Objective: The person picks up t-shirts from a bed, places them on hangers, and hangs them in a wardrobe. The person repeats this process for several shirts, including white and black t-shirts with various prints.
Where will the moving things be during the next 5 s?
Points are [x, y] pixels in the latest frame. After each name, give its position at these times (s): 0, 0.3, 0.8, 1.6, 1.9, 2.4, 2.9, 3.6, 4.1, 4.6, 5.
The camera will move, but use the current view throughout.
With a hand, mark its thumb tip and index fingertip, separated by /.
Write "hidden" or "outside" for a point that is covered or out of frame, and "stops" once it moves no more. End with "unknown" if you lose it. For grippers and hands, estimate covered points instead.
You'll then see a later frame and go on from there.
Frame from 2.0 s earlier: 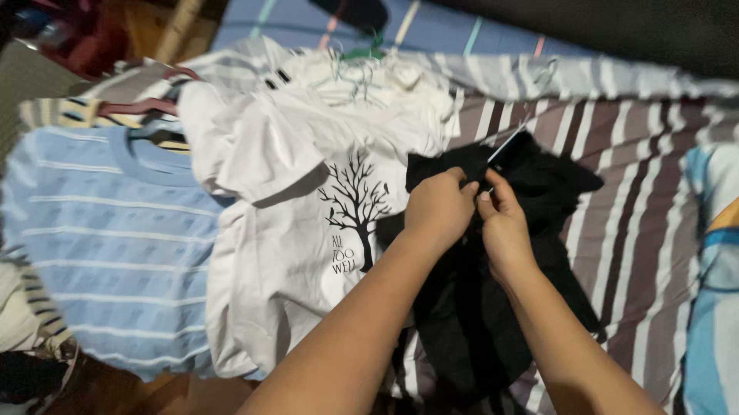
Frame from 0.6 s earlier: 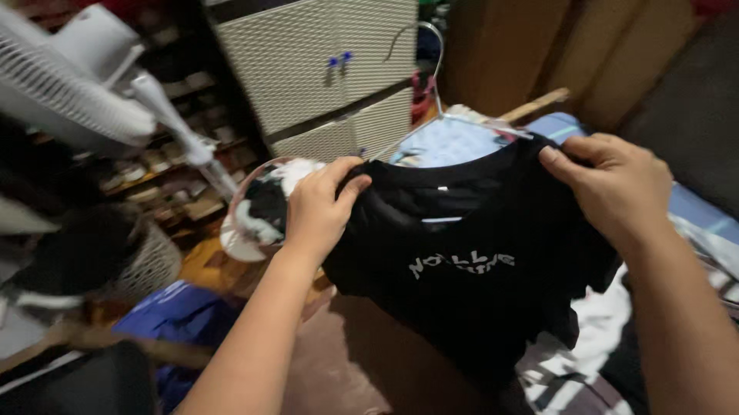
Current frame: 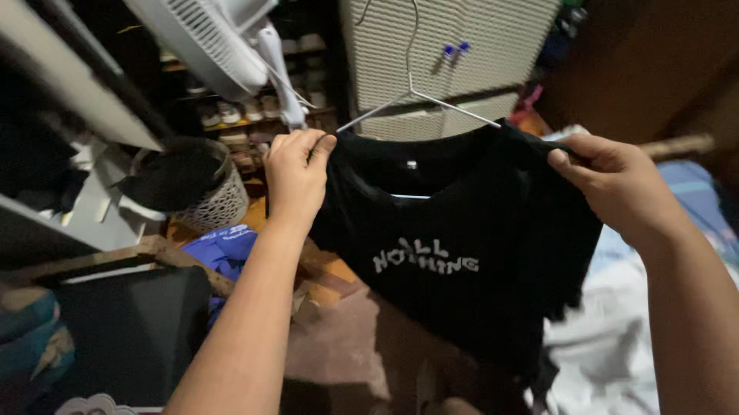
black "ALL NOTHING" t-shirt on hanger: [445, 254] [371, 214] [337, 161] [247, 120] [236, 99] [183, 88] [115, 79] [64, 60] outside outside outside
left hand: [332, 138]/[325, 141] [257, 87]/[251, 94] [183, 91]/[188, 106] [130, 50]/[127, 51] [91, 59]/[89, 68] [24, 72]/[29, 76] outside outside outside outside outside
right hand: [549, 158]/[540, 156] [468, 111]/[451, 117] [387, 81]/[384, 93] [280, 38]/[280, 55] [254, 11]/[259, 26] outside/[201, 6] outside outside outside outside outside

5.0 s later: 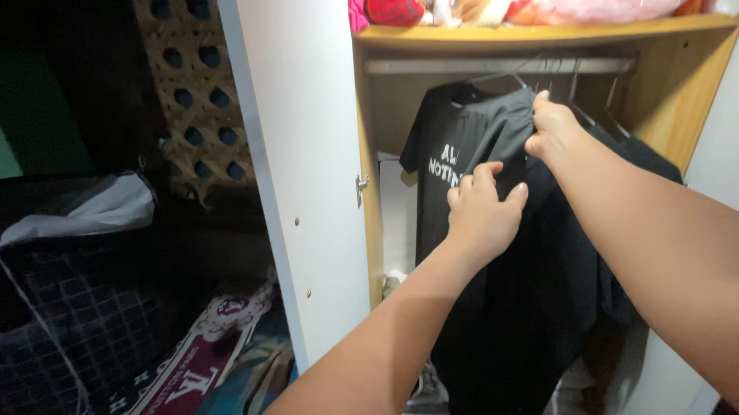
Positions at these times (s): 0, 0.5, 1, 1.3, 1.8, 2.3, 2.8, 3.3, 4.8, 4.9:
black "ALL NOTHING" t-shirt on hanger: [479, 219] [491, 248] [472, 235] stops
left hand: [525, 191]/[497, 167] [524, 202]/[500, 183] [525, 233]/[508, 219] [539, 267]/[534, 262] [535, 358]/[543, 352] unknown
right hand: [544, 89]/[523, 96] [526, 120]/[523, 129] [541, 194]/[546, 173] [528, 269]/[540, 262] [559, 381]/[561, 363] unknown

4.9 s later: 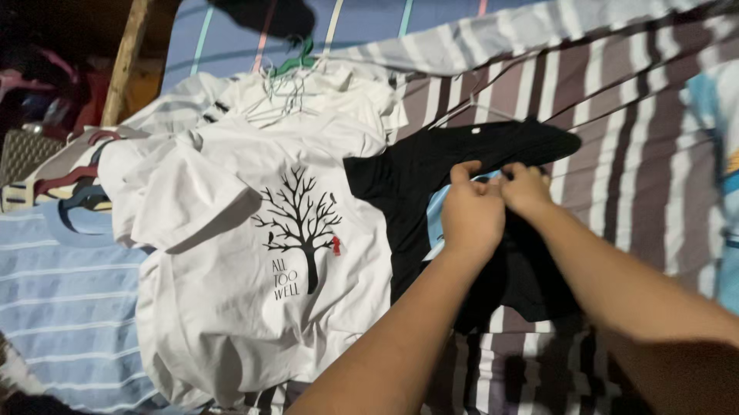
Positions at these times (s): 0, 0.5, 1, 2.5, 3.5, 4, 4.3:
black t-shirt with blue portrait print on hanger: [468, 213] [505, 192] [495, 208] outside outside outside outside
left hand: [498, 181]/[476, 167] [512, 172]/[501, 170] [527, 181]/[520, 187] outside outside outside outside
right hand: [498, 178]/[508, 168] [553, 109]/[579, 77] [556, 165]/[575, 160] [10, 258]/[41, 235] outside outside outside

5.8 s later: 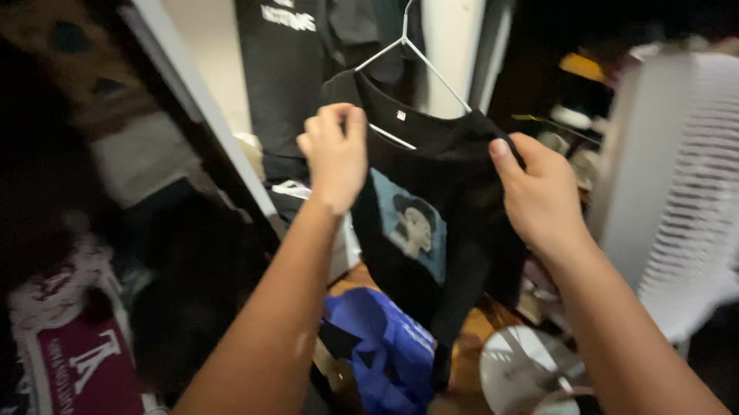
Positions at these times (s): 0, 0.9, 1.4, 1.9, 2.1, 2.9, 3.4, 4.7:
black t-shirt with blue portrait print on hanger: [421, 219] [323, 62] [307, 70] [338, 71] [328, 66] [325, 69] [325, 69] hidden
left hand: [358, 114]/[350, 110] [364, 4]/outside [369, 15]/[341, 9] [367, 27]/[342, 24] [368, 28]/[342, 25] [385, 66]/[363, 64] [411, 110]/[391, 99] unknown
right hand: [495, 143]/[497, 163] outside outside outside outside [350, 91]/[363, 94] [422, 84]/[414, 102] unknown

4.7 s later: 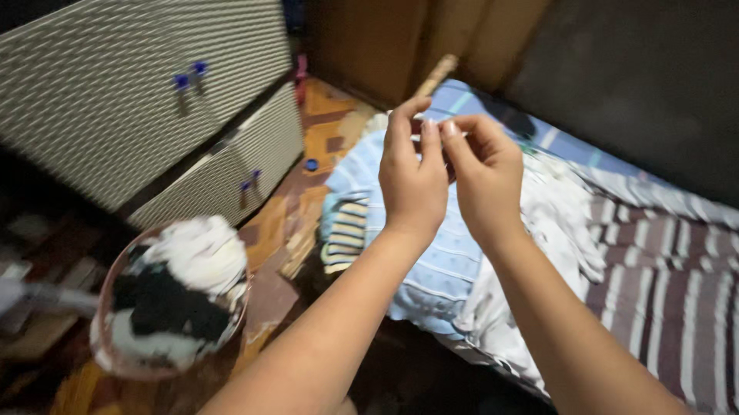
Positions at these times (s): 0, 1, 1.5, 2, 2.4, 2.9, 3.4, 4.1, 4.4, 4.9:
white tree-print t-shirt on hanger: [531, 271] [531, 271] [531, 271] [462, 216] [467, 206] [469, 200] [480, 197] [490, 212] [547, 242] [659, 293]
bunch of white t-shirts on hangers: [560, 190] [560, 190] [560, 190] [560, 190] [488, 132] [534, 192] [526, 182] [527, 158] [577, 163] [692, 230]
left hand: [433, 116]/[427, 96] [487, 148]/[484, 142] [477, 140]/[471, 132] [450, 151]/[448, 131] [444, 154]/[446, 132] [449, 150]/[449, 132] [450, 155]/[449, 143] [484, 164]/[489, 118] [521, 186]/[532, 128] [637, 236]/[617, 241]
right hand: [449, 124]/[439, 129] [513, 179]/[512, 187] [487, 160]/[500, 156] [477, 170]/[481, 160] [486, 153]/[494, 150] [489, 131]/[498, 125] [489, 151]/[510, 139] [556, 197]/[566, 197] [634, 224]/[650, 224] outside

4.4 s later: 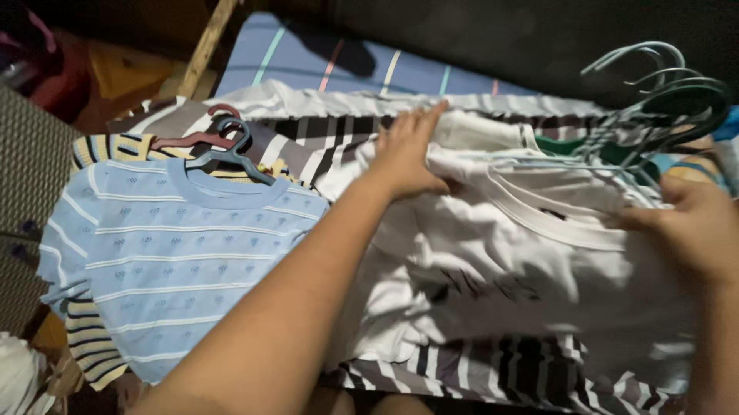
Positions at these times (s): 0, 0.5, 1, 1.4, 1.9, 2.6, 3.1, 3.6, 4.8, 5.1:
white tree-print t-shirt on hanger: [497, 277] [631, 305] [578, 259] [461, 267] [446, 273] [441, 267] [450, 269] [439, 255] [476, 314] [446, 402]
bunch of white t-shirts on hangers: [520, 144] outside [694, 196] [449, 169] [425, 171] [415, 161] [414, 165] [435, 158] outside hidden
left hand: [446, 195]/[442, 101] [636, 295]/[598, 278] [571, 247]/[535, 231] [437, 208]/[430, 165] [416, 194]/[416, 188] [423, 190]/[414, 193] [422, 194]/[413, 200] [392, 190]/[383, 197] [426, 233]/[416, 229] [187, 377]/[181, 384]
right hand: [615, 224]/[637, 219] outside [676, 176]/[674, 171] [527, 194]/[522, 189] [498, 195]/[507, 191] [481, 165]/[482, 168] [469, 144]/[463, 134] [485, 138]/[489, 128] [623, 183]/[634, 163] [628, 188]/[611, 204]

